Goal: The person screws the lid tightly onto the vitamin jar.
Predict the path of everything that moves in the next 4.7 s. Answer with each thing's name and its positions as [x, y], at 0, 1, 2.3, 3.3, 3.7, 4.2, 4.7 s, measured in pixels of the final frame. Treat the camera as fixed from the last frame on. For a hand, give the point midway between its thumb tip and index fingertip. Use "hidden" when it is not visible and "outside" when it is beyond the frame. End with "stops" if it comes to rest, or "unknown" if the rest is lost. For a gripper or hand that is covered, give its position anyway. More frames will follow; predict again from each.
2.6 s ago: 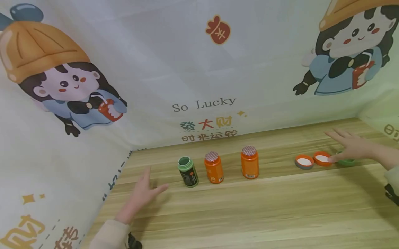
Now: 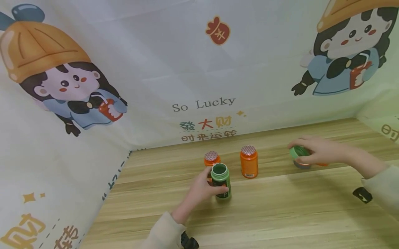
green jar with black label: [221, 183] [241, 191] [241, 193] stops
green lid: [299, 153] [251, 161] [239, 172] [239, 178] stops
left hand: [217, 174] [236, 182] stops
right hand: [280, 153] [237, 160] [231, 170] [228, 173] [228, 176] [228, 176] [232, 179]

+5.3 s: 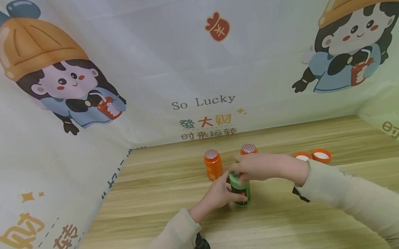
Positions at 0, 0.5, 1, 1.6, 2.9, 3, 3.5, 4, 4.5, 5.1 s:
green jar with black label: [241, 193] [241, 192] [240, 193] [241, 193] [241, 193] [241, 193] [241, 193] [241, 193] [216, 182] [186, 175]
green lid: [238, 178] [238, 177] [239, 178] [239, 178] [239, 177] [239, 177] [239, 177] [239, 176] [211, 167] [182, 162]
left hand: [235, 179] [236, 180] [235, 179] [235, 182] [235, 187] [235, 187] [235, 187] [235, 187] [210, 178] [184, 171]
right hand: [227, 175] [228, 172] [230, 176] [230, 176] [231, 172] [231, 173] [231, 173] [231, 170] [268, 146] [294, 143]

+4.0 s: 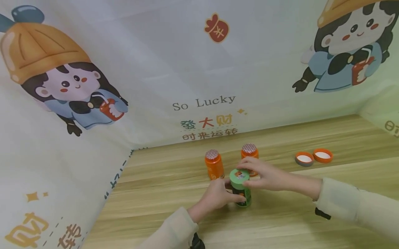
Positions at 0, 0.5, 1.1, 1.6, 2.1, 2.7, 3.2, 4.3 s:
green jar with black label: [242, 193] [217, 182] [187, 176] stops
green lid: [239, 176] [211, 167] [183, 162] [180, 161] stops
left hand: [235, 187] [211, 178] [185, 171] [182, 170] [179, 161] [196, 144] [207, 156] [213, 166]
right hand: [232, 171] [269, 146] [295, 143] [300, 142] [301, 141] [305, 145] [309, 149] [309, 155]

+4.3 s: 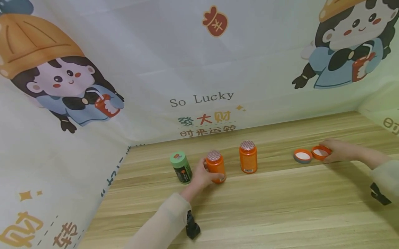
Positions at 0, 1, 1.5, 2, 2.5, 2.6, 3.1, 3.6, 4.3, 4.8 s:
orange vitamin jar: [216, 167] [236, 193] [236, 192] [236, 192] [236, 193] stops
orange lid: [321, 153] [320, 152] [303, 153] [283, 155] [253, 173] [253, 173] [251, 172] [245, 171] [238, 178] [236, 179]
left hand: [211, 163] [231, 185] [230, 187] stops

